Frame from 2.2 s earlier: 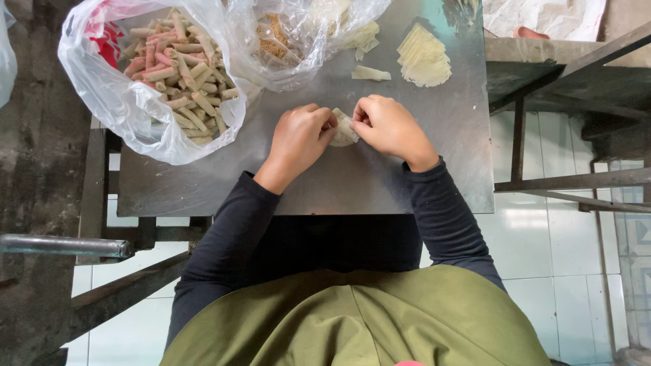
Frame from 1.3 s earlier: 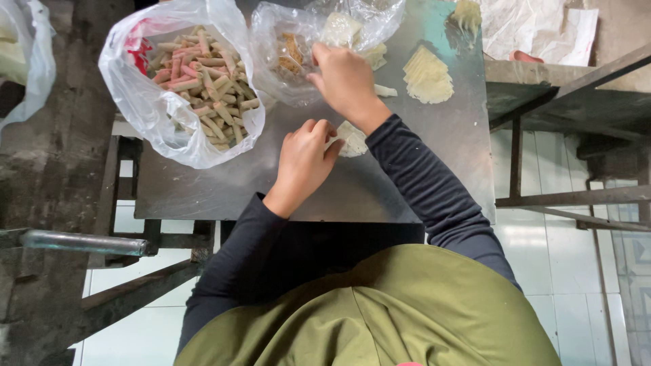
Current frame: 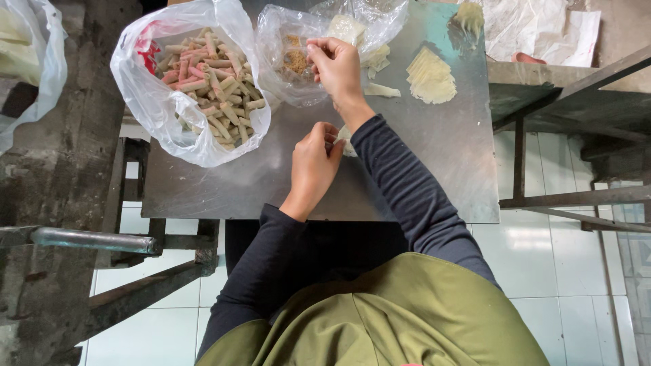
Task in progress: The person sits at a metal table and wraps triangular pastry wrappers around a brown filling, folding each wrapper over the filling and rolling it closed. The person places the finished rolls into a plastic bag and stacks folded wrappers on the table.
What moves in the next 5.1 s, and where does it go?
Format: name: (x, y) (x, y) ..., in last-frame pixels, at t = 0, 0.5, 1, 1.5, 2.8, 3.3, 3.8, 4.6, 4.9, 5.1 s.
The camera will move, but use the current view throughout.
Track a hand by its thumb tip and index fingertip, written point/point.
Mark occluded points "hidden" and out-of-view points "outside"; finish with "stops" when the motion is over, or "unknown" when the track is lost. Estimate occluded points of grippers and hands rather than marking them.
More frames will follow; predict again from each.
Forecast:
clear plastic spoon: (303, 49) (333, 44) (372, 128) (376, 135) (319, 76) stops
left hand: (342, 141)/(332, 132) (337, 139)/(331, 131) (333, 139)/(329, 133) (330, 135)/(328, 132) (339, 160)/(346, 148) (337, 160)/(346, 149) (338, 158)/(345, 149) (340, 140)/(339, 135) (337, 147)/(333, 148) (334, 145)/(325, 144)
right hand: (303, 33)/(297, 31) (354, 31)/(350, 33) (403, 120)/(395, 121) (405, 130)/(398, 128) (371, 141)/(376, 137) (359, 150)/(360, 140) (363, 145)/(362, 139) (349, 137)/(351, 129) (346, 146)/(351, 141) (342, 140)/(349, 137)

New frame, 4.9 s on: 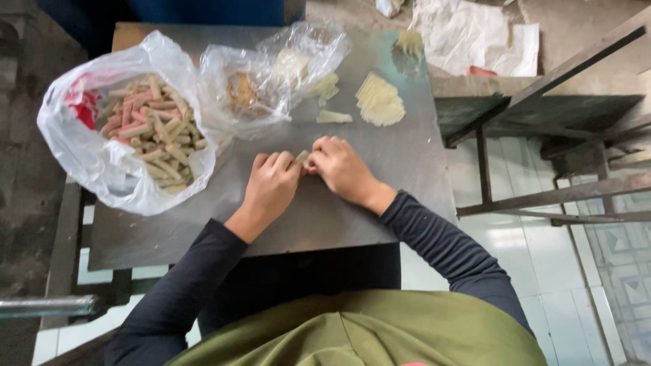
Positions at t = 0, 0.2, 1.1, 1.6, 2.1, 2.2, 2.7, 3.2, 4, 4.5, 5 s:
triangular pastry wrapper: (303, 161) (301, 160) (308, 159) (309, 146) hidden hidden hidden hidden hidden hidden hidden
triangular pastry wrapper: hidden hidden hidden hidden hidden hidden hidden (396, 104) (343, 113) (330, 167) (336, 170)
left hand: (301, 172)/(298, 174) (299, 170)/(290, 171) (305, 163)/(299, 165) (304, 144)/(298, 143) (154, 77)/(131, 80) (180, 90)/(140, 65) (361, 130)/(364, 123) (363, 123)/(363, 123) (308, 114)/(312, 113) (322, 160)/(307, 143) (327, 156)/(324, 158)
right hand: (311, 171)/(315, 165) (306, 165)/(312, 162) (315, 164)/(318, 158) (312, 126)/(318, 124) (390, 89)/(394, 91) (388, 104)/(390, 102) (382, 139)/(384, 126) (399, 99)/(402, 98) (355, 122)/(351, 114) (286, 124)/(293, 110) (274, 116)/(277, 108)

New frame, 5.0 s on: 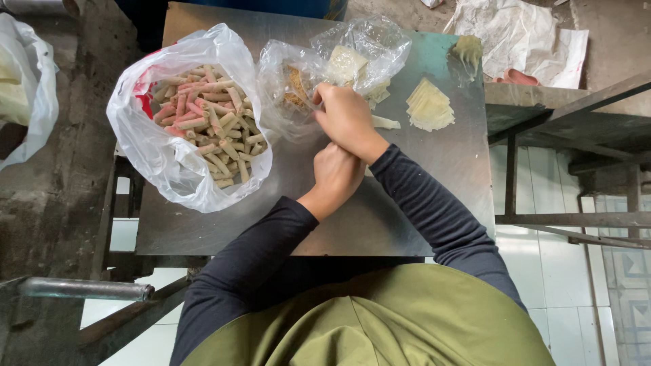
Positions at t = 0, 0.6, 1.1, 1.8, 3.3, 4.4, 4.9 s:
clear plastic spoon: (309, 106) (311, 93) (356, 97) (385, 168) (301, 96) stops
left hand: (360, 154)/(356, 156) (369, 152)/(359, 143) (350, 155)/(344, 145) (343, 157)/(340, 142) (360, 171)/(360, 164) (351, 178)/(358, 165) (351, 173)/(354, 170)
right hand: (314, 109)/(318, 102) (320, 95)/(318, 90) (387, 115)/(382, 108) (410, 181)/(404, 172) (382, 168)/(390, 163) (378, 169)/(386, 166) (368, 177)/(370, 163)

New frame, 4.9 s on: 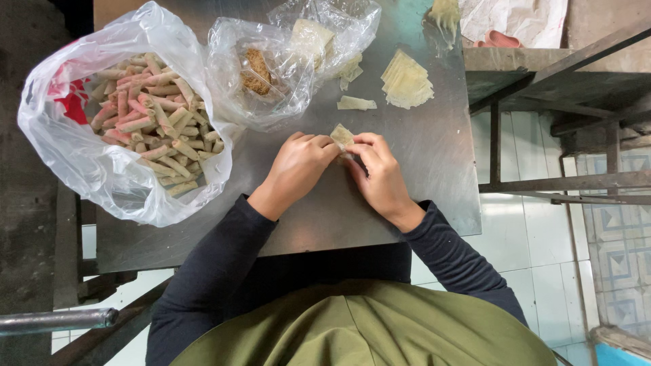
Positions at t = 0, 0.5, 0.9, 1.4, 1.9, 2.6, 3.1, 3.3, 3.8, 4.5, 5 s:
triangular pastry wrapper: (343, 140) (340, 140) (340, 135) (340, 132) (337, 130) (337, 129) (336, 122) (336, 119) hidden hidden hidden
left hand: (330, 159)/(333, 155) (333, 144)/(332, 144) (337, 163)/(329, 148) (333, 140)/(332, 140) (336, 138)/(330, 138) (332, 141)/(331, 136) (327, 109)/(321, 101) (328, 100)/(327, 102) (218, 118)/(206, 118) (373, 97)/(378, 90) (376, 76)/(384, 83)
right hand: (348, 161)/(349, 146) (348, 141)/(349, 137) (352, 154)/(352, 142) (346, 142)/(352, 135) (342, 134)/(350, 129) (346, 134)/(349, 128) (340, 108)/(346, 104) (370, 74)/(372, 74) (416, 71)/(422, 62) (419, 76)/(425, 74) (424, 67)/(427, 62)

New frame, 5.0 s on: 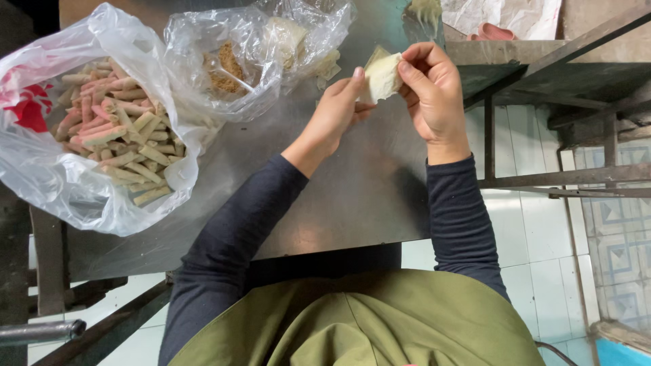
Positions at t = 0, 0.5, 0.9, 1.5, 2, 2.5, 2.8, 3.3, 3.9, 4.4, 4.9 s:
triangular pastry wrapper: (380, 78) (314, 126) (328, 134) (301, 157) (300, 159) (295, 163) (293, 163) (298, 160) (294, 161) stops
triangular pastry wrapper: (384, 76) (300, 135) (335, 122) (323, 157) (306, 170) stops
clear plastic spoon: (236, 79) (236, 79) (236, 79) (236, 79) (236, 79) (236, 79) (236, 79) (243, 75) (259, 66) (262, 70) (308, 133)
narrow strip of pastry wrapper: (330, 104) (330, 104) (330, 104) (330, 104) (333, 100) (284, 154) (283, 157) (290, 160) stops
left hand: (359, 73)/(370, 80) (303, 122)/(313, 117) (315, 137)/(328, 129) (288, 154)/(289, 133) (286, 143)/(278, 137) (285, 157)/(283, 151) (287, 163)/(277, 155) (288, 155)/(277, 156) (276, 143)/(264, 147) (275, 151)/(264, 154) (272, 174)/(262, 171)
right hand: (405, 63)/(409, 57) (322, 159)/(330, 128) (376, 97)/(371, 97) (325, 170)/(326, 158) (348, 103)/(353, 97) (303, 156)/(303, 151) (302, 157)/(301, 152) (254, 88)/(259, 70) (274, 71)/(271, 68) (282, 75)/(278, 75) (346, 139)/(339, 138)

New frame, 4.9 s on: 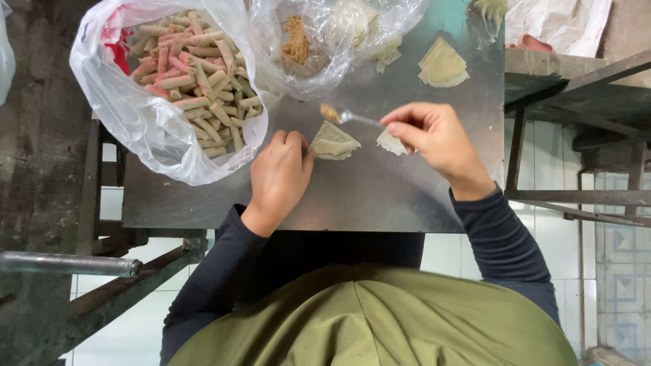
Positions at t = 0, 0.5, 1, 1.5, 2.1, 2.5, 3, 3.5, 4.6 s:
clear plastic spoon: (354, 117) (353, 145) (355, 149) (294, 55) stops
left hand: (310, 154)/(301, 150) (311, 145)/(307, 139) (312, 148)/(309, 138) (322, 149)/(320, 143) (327, 153)/(326, 149) (321, 162)/(330, 148) (319, 161)/(325, 151) (325, 153)/(321, 145) (322, 142)/(318, 136)
right hand: (391, 128)/(384, 125) (386, 154)/(376, 147) (400, 166)/(384, 155) (345, 58)/(349, 40) (357, 147)/(361, 140) (343, 151)/(347, 142) (337, 156)/(336, 146) (338, 153)/(333, 143) (334, 142)/(337, 134)

